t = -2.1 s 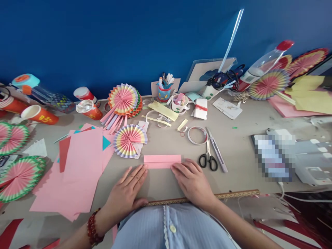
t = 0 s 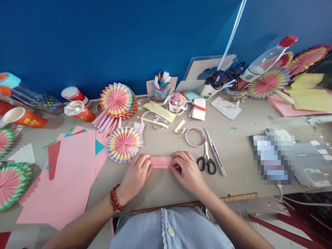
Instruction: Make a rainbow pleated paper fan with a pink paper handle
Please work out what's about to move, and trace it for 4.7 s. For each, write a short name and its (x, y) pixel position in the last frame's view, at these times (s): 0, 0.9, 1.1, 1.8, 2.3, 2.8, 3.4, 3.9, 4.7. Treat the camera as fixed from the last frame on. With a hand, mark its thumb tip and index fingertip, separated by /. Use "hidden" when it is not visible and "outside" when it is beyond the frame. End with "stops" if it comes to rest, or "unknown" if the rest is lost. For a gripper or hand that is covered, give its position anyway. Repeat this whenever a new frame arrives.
left hand: (150, 164)/(152, 166) (150, 163)/(152, 166) (150, 163)/(152, 166) (150, 163)/(150, 165) (144, 165)/(139, 163) (138, 165)/(143, 151) (156, 201)/(159, 166) (154, 200)/(158, 168) (156, 175)/(159, 164)
right hand: (173, 164)/(172, 167) (173, 163)/(173, 167) (173, 163)/(172, 165) (181, 166)/(171, 167) (181, 166)/(171, 168) (180, 166)/(171, 168) (179, 165)/(171, 168) (166, 178)/(160, 168) (171, 173)/(163, 170)

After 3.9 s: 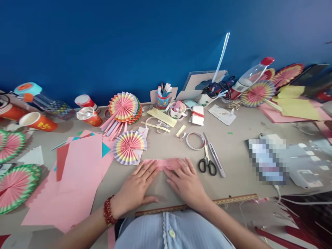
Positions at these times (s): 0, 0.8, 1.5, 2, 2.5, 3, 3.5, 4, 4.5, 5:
left hand: (159, 200)/(162, 169) (160, 176)/(162, 166) (160, 178)/(168, 171) (160, 177)/(161, 172) (154, 176)/(157, 176) (151, 175)/(151, 178) (149, 172)/(150, 174) stops
right hand: (169, 179)/(163, 169) (174, 174)/(166, 171) (170, 169)/(170, 167) (169, 170)/(171, 169) (173, 172)/(172, 174) (172, 170)/(170, 171) (171, 166)/(174, 168) stops

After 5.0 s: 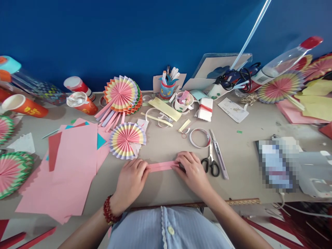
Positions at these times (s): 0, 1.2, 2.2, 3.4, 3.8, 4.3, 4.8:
left hand: (146, 167)/(146, 171) (143, 177)/(158, 170) (145, 204)/(151, 174) (148, 203)/(152, 173) (150, 197)/(153, 169) (148, 195)/(151, 171) (145, 190)/(150, 172)
right hand: (174, 164)/(176, 165) (169, 169)/(162, 167) (193, 169)/(178, 166) (175, 180)/(180, 160) (175, 177)/(181, 157) (177, 176)/(182, 156) (173, 179)/(175, 159)

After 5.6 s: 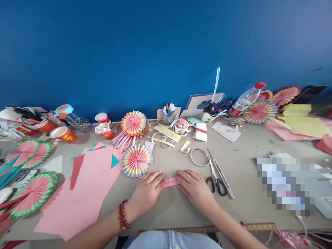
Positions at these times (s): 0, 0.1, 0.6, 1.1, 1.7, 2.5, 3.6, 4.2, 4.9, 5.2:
bunch of pastel and green-edged paper fans: (134, 123) (134, 123) (134, 122) (134, 122) (130, 117) hidden (118, 108) (131, 126) (139, 126) (143, 127)
orange-edged pleated fan with pink handles: hidden hidden hidden hidden (141, 126) (137, 122) (152, 108) (148, 116) (133, 125) (134, 125)
left hand: (163, 188)/(168, 182) (158, 182)/(163, 177) (137, 138)/(126, 122) (133, 134)/(126, 121) (125, 129)/(123, 122) unknown
right hand: (179, 183)/(175, 179) (179, 184)/(175, 178) (180, 185)/(174, 177) (181, 173)/(176, 166) (151, 132)/(150, 130) (144, 121)/(145, 121) (161, 110)/(161, 114) (159, 118)/(159, 122) (140, 123)/(141, 128) (150, 129)/(150, 133)

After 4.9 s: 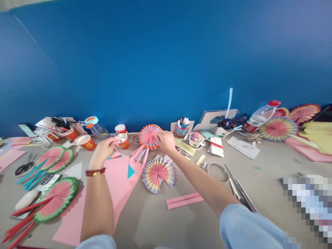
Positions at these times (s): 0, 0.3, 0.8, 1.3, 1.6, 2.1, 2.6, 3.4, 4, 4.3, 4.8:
folded pink paper strip: (185, 200) (185, 200) (185, 200) (185, 200) (185, 200) (186, 199) (188, 200) (188, 199) (191, 202) (191, 205) (194, 219)
bunch of pastel and green-edged paper fans: (157, 137) (160, 138) (166, 139) stops
left hand: (117, 141)/(122, 141) (148, 148)/(144, 136) (149, 146)/(144, 133) (150, 151)/(145, 137) (151, 154)/(150, 143) (160, 168)/(161, 156) (181, 205)/(183, 203) (176, 198)/(179, 202) (185, 201)/(185, 206) (187, 204)/(186, 211) (177, 217)/(179, 227)
right hand: (157, 135)/(158, 139) (167, 141)/(167, 144) (193, 184)/(191, 187) (198, 200)/(191, 195) (197, 200)/(191, 196) (199, 201)/(192, 186) (198, 201)/(193, 199) (197, 196)/(198, 197) (196, 201)/(194, 202) (192, 202)/(195, 211) (208, 219)/(204, 225)

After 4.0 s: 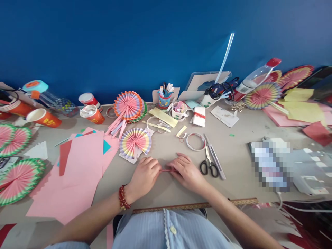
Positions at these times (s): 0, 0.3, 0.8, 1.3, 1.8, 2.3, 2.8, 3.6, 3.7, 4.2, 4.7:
folded pink paper strip: (165, 170) (164, 173) (163, 188) (159, 200) (158, 195) (160, 176) (173, 139) stops
pink rectangular paper sheet: (82, 171) (82, 171) (82, 171) (82, 171) (82, 171) (82, 171) (82, 171) (82, 171) (78, 167) (76, 160) (74, 156)
left hand: (160, 169)/(160, 173) (161, 172)/(160, 177) (148, 186)/(149, 194) (138, 199)/(138, 209) (136, 191)/(132, 203) (141, 173)/(138, 183) (128, 169)/(131, 168) (98, 171)/(99, 163) (93, 171)/(95, 162) (105, 160)/(94, 150) (70, 166)/(75, 162)
right hand: (170, 168)/(168, 169) (166, 170)/(169, 176) (176, 186)/(173, 189) (176, 198)/(178, 202) (182, 193)/(187, 202) (177, 171)/(182, 182) (188, 143)/(189, 144) (181, 161)/(177, 161) (181, 163)/(177, 162) (178, 167)/(170, 162) (177, 167)/(170, 164)

